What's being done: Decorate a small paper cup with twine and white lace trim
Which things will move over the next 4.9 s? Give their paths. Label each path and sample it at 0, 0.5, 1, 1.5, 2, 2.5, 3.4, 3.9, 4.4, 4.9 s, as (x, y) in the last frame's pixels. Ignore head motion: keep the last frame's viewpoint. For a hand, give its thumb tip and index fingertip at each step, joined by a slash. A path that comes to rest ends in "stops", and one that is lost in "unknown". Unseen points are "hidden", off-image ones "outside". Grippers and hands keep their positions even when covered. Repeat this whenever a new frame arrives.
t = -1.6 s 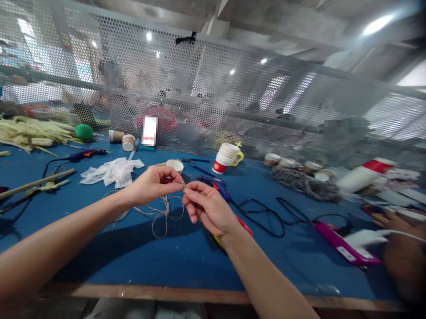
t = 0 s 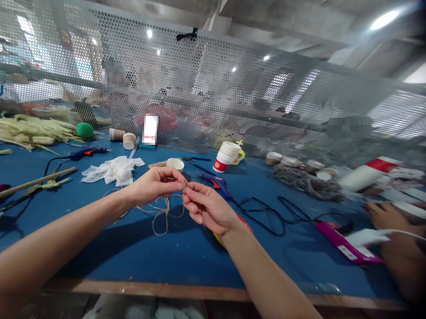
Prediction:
thin metal wire: hidden hidden hidden hidden hidden hidden (172, 220) (168, 218) (164, 213) (159, 217)
left hand: (186, 185)/(184, 186) (186, 183)/(182, 183) (187, 183)/(181, 184) (186, 182)/(181, 183) (186, 182)/(181, 182) (184, 182)/(179, 183) (188, 197)/(181, 199) (191, 197)/(181, 203) (190, 191)/(182, 197) (191, 198)/(182, 204)
right hand: (185, 189)/(184, 193) (185, 188)/(183, 191) (187, 186)/(187, 189) (186, 185)/(187, 189) (186, 185)/(185, 187) (181, 187)/(183, 188) (185, 187)/(190, 198) (185, 190)/(189, 198) (190, 182)/(191, 194) (188, 192)/(190, 201)

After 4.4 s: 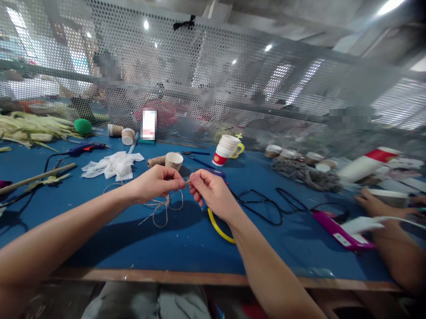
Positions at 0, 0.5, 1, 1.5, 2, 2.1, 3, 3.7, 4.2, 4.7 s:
left hand: (188, 183)/(180, 189) (189, 189)/(180, 196) (187, 189)/(180, 192) stops
right hand: (188, 174)/(190, 185) (186, 183)/(189, 192) (187, 185)/(189, 189) (185, 181)/(192, 191) (186, 185)/(189, 191) (187, 185)/(188, 191) (185, 186)/(187, 194) (182, 183)/(190, 195) (183, 187)/(186, 196) (182, 184)/(189, 194)

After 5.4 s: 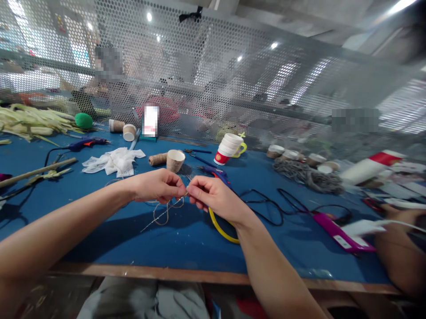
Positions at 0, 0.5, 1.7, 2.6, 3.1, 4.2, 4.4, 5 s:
length of jute twine: (168, 205) (168, 204) (167, 196) (164, 198) stops
thin metal wire: (164, 213) (165, 207) (181, 196) (178, 193) (175, 203) (181, 207) stops
left hand: (189, 193)/(182, 197) (189, 188)/(183, 191) (188, 169)/(183, 174) (179, 168)/(174, 172) (177, 174)/(173, 176) stops
right hand: (186, 188)/(189, 197) (188, 181)/(189, 189) (179, 183)/(180, 189) (174, 175)/(176, 179) (173, 182)/(173, 183) stops

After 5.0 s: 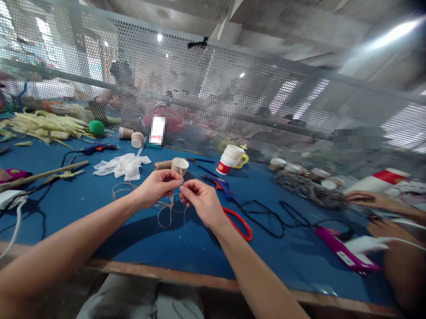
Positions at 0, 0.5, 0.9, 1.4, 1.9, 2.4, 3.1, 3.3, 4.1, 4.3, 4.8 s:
thin metal wire: (184, 207) (185, 211) (186, 208) (183, 204) (173, 216) (168, 218) (173, 213) (170, 215) (166, 214) stops
left hand: (184, 182)/(179, 182) (185, 182)/(180, 183) (184, 182)/(179, 183) (184, 182)/(179, 184) (187, 194)/(181, 199) (189, 196)/(180, 201) stops
right hand: (179, 186)/(181, 190) (181, 186)/(181, 189) (178, 187)/(182, 189) (182, 186)/(182, 190) (182, 187)/(188, 195) stops

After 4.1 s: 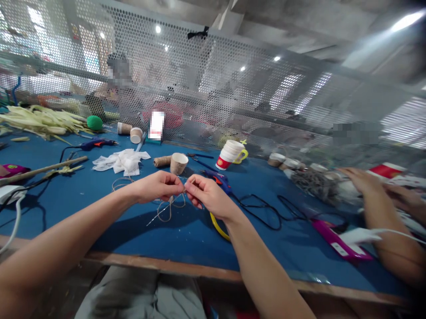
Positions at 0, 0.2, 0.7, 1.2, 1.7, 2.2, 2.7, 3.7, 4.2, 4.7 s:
right hand: (184, 183)/(187, 190) (185, 185)/(188, 191) (184, 185)/(187, 191) (184, 182)/(188, 189) (187, 180)/(188, 187) (184, 178)/(186, 184) (188, 174)/(189, 183) (184, 181)/(188, 187) (185, 182)/(188, 188) (182, 181)/(187, 188)

